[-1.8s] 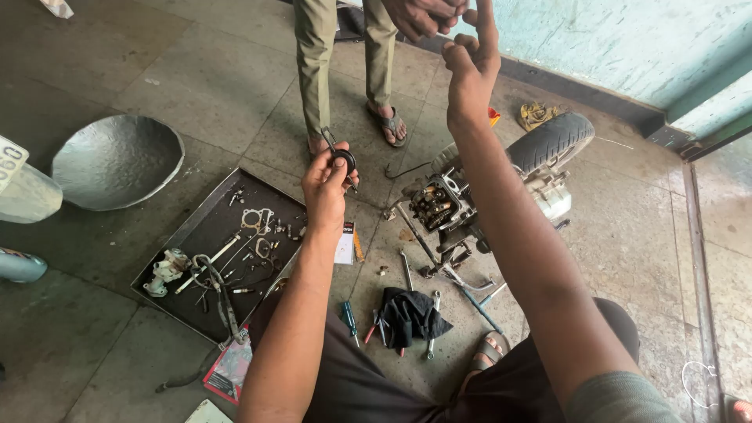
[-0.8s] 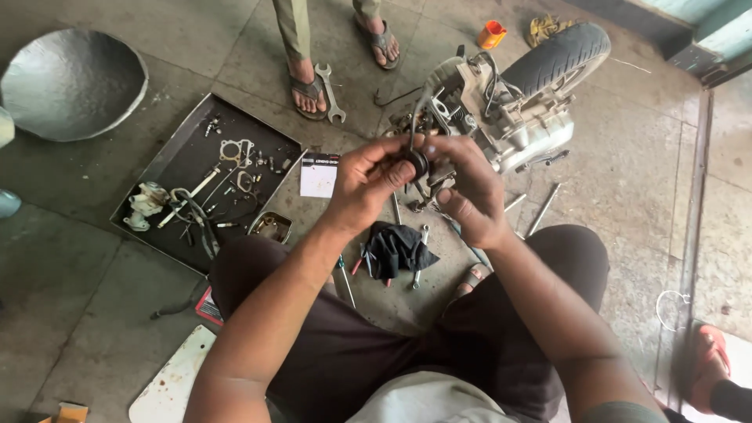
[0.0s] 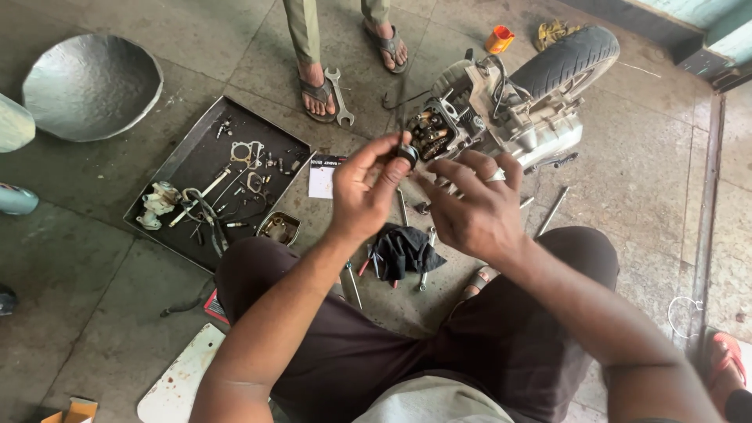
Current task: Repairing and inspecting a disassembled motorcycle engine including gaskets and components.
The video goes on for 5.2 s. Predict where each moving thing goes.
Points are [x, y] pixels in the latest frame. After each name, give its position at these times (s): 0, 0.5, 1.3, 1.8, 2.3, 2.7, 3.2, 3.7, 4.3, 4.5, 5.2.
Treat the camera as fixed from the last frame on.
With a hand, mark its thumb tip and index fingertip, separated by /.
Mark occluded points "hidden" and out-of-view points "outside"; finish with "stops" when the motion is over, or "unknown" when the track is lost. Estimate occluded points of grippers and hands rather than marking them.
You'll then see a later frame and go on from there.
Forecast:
rubber gasket with round black plug: [407, 150] [404, 141] [387, 141] [349, 118] [305, 97] [312, 92] [318, 102] [319, 101] [322, 95] [323, 95] [305, 91]
left hand: [404, 166]/[405, 139] [404, 172]/[405, 144] [407, 167]/[400, 150] [367, 135]/[354, 115] [319, 109]/[301, 92] [324, 108]/[308, 91] [334, 118]/[321, 101] [332, 114]/[320, 98] [336, 108]/[322, 92] [339, 108]/[324, 90] [319, 102]/[302, 86]
right hand: [441, 195]/[418, 174] [436, 199]/[415, 153] [421, 208]/[430, 146] [462, 146]/[447, 129] [435, 141]/[429, 118] [428, 140]/[425, 112] [423, 140]/[421, 116] [424, 134]/[421, 109] [416, 114]/[414, 83] [415, 111]/[414, 80] [406, 108]/[406, 76]

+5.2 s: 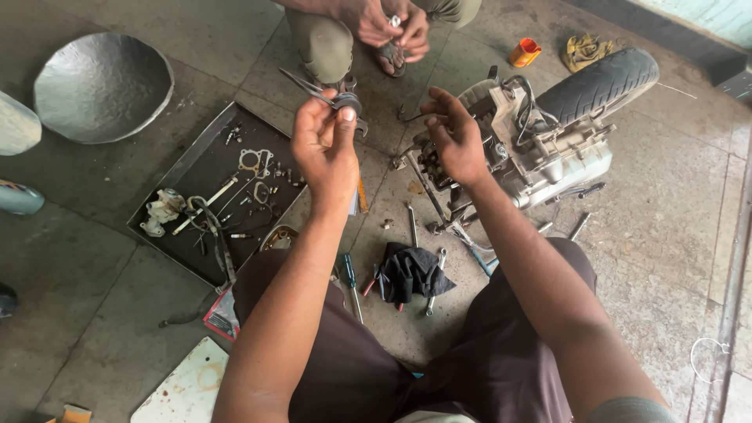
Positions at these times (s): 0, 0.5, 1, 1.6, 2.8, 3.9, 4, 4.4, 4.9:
rubber gasket with round black plug: [335, 100] [331, 104] [336, 104] [335, 105] [379, 103] [416, 133] [416, 137] [422, 132] [419, 139]
left hand: [349, 112]/[333, 94] [346, 114]/[330, 97] [349, 113]/[334, 97] [349, 114]/[333, 98] [381, 130]/[373, 106] [410, 150]/[403, 127] [412, 152]/[405, 129] [425, 161]/[416, 136] [440, 163]/[437, 145]
right hand: [432, 120]/[435, 88] [429, 123]/[425, 96] [424, 128]/[422, 98] [416, 56]/[436, 19] [446, 158]/[442, 97] [435, 199]/[437, 158] [450, 200]/[448, 161] [460, 214]/[455, 156] [467, 209]/[462, 156]

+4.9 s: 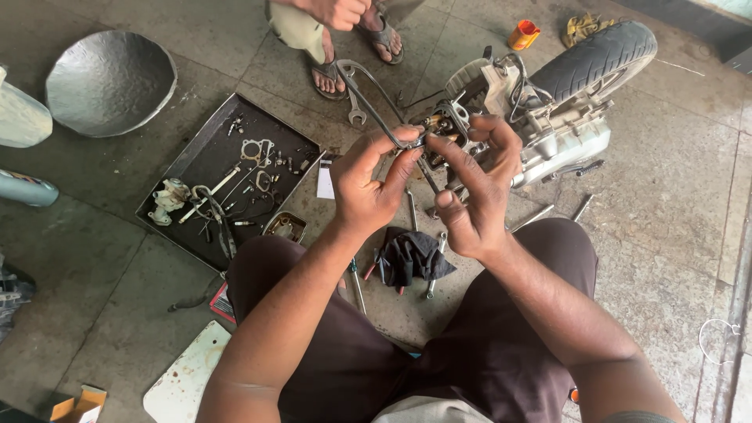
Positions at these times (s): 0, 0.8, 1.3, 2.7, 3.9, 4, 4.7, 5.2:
rubber gasket with round black plug: [391, 127] [398, 125] [388, 122] [349, 97] [320, 87] [310, 92] [323, 84] [387, 113]
small red sealant tube: hidden hidden hidden hidden outside outside outside [516, 162]
left hand: [415, 150]/[409, 132] [406, 156]/[390, 136] [399, 152]/[380, 133] [359, 110]/[359, 106] [330, 100]/[331, 103] [321, 99]/[322, 106] [334, 94]/[338, 94] [388, 124]/[390, 120]
right hand: [440, 196]/[436, 142] [457, 188]/[447, 126] [426, 178]/[427, 157] [444, 129]/[448, 92] outside outside outside [514, 178]/[522, 134]

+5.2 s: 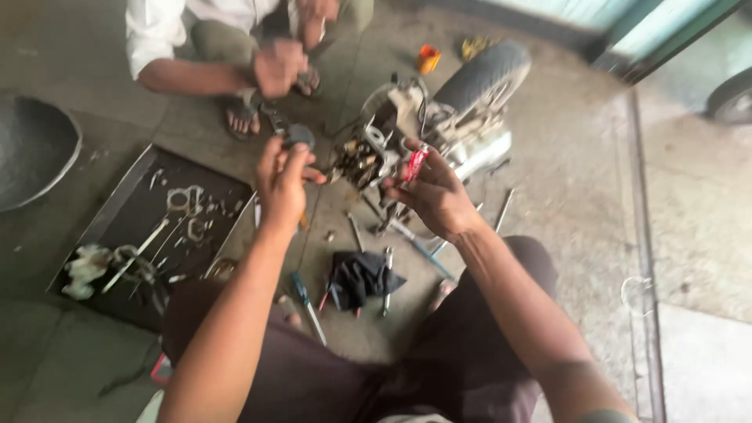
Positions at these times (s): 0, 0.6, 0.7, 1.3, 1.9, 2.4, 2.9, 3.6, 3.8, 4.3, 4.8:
rubber gasket with round black plug: [298, 139] [330, 163] [332, 163] [370, 169] [370, 167] [353, 167] [371, 172] [387, 179] [387, 179] [385, 178] [346, 182]
small red sealant tube: [414, 165] [405, 207] [404, 210] [380, 227] [380, 235] [379, 224] [379, 227] [377, 233] [379, 237] [382, 243] [423, 284]
left hand: [300, 148]/[303, 145] [328, 168]/[331, 161] [332, 169]/[334, 162] [367, 176]/[374, 176] [365, 174]/[378, 168] [350, 172]/[362, 166] [366, 179]/[379, 173] [382, 186]/[400, 179] [383, 187]/[400, 180] [380, 192]/[396, 183] [341, 191]/[358, 184]
right hand: [415, 177]/[415, 141] [402, 221]/[391, 215] [402, 224]/[390, 219] [378, 233]/[376, 246] [382, 240]/[382, 250] [382, 233]/[373, 241] [380, 232]/[380, 246] [379, 236]/[384, 249] [382, 240]/[391, 253] [394, 239]/[401, 266] [424, 288]/[430, 274]

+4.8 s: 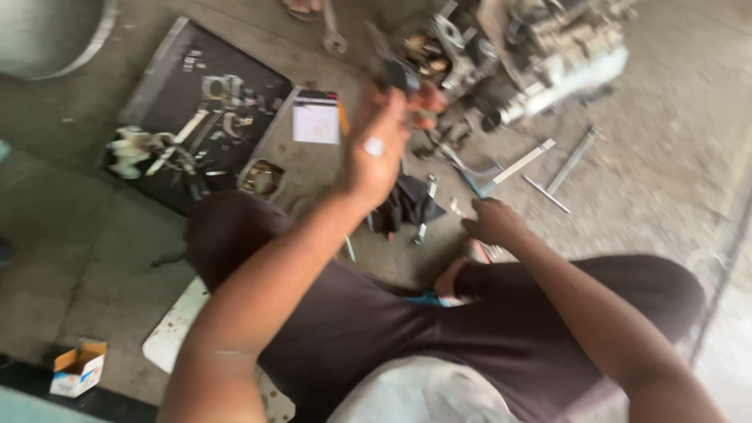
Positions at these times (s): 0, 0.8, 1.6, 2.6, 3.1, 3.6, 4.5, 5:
rubber gasket with round black plug: [397, 75] [388, 63] [452, 98] [451, 83] [437, 71] [394, 65] [389, 48] [413, 69]
left hand: [389, 88]/[412, 80] [430, 105]/[428, 73] [438, 134]/[445, 127] [444, 155]/[454, 136] [439, 148]/[449, 134] [409, 110]/[419, 88] [408, 115]/[417, 84] [402, 156]/[421, 139]
right hand: [458, 213]/[468, 199] [476, 223]/[435, 161] [485, 211]/[485, 155] [546, 206]/[504, 139] [543, 239]/[487, 173] [420, 271]/[424, 173] [442, 281]/[416, 192] [515, 210]/[489, 119]

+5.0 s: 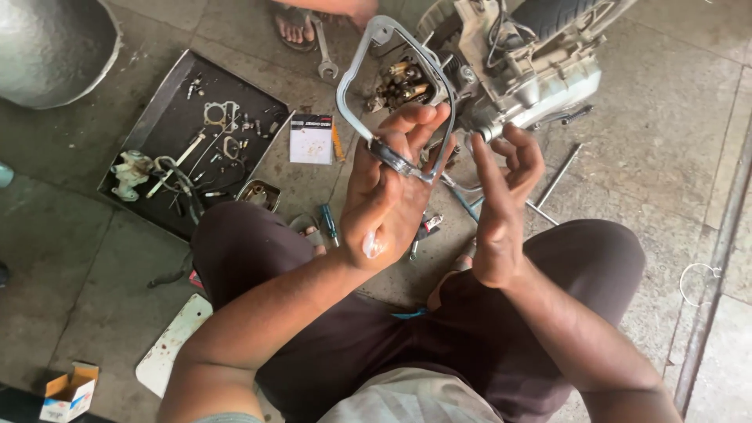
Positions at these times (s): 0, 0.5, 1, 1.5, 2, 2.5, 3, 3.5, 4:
rubber gasket with round black plug: [396, 102] [410, 106] [415, 101] [411, 98] [409, 94] [420, 95] [421, 102] [441, 112] [430, 109]
left hand: [389, 179]/[406, 163] [394, 188]/[417, 176] [398, 186]/[415, 153] [399, 171]/[407, 139] [401, 163]/[413, 135] [403, 162]/[412, 141] [385, 156]/[405, 150] [423, 183]/[437, 167] [407, 178]/[418, 131]
right hand: [500, 227]/[476, 142] [455, 229]/[473, 139] [504, 214]/[495, 142] [476, 224]/[452, 146] [516, 249]/[461, 177] [484, 234]/[448, 171] [485, 227]/[463, 161] [503, 228]/[472, 159] [560, 211]/[515, 134]

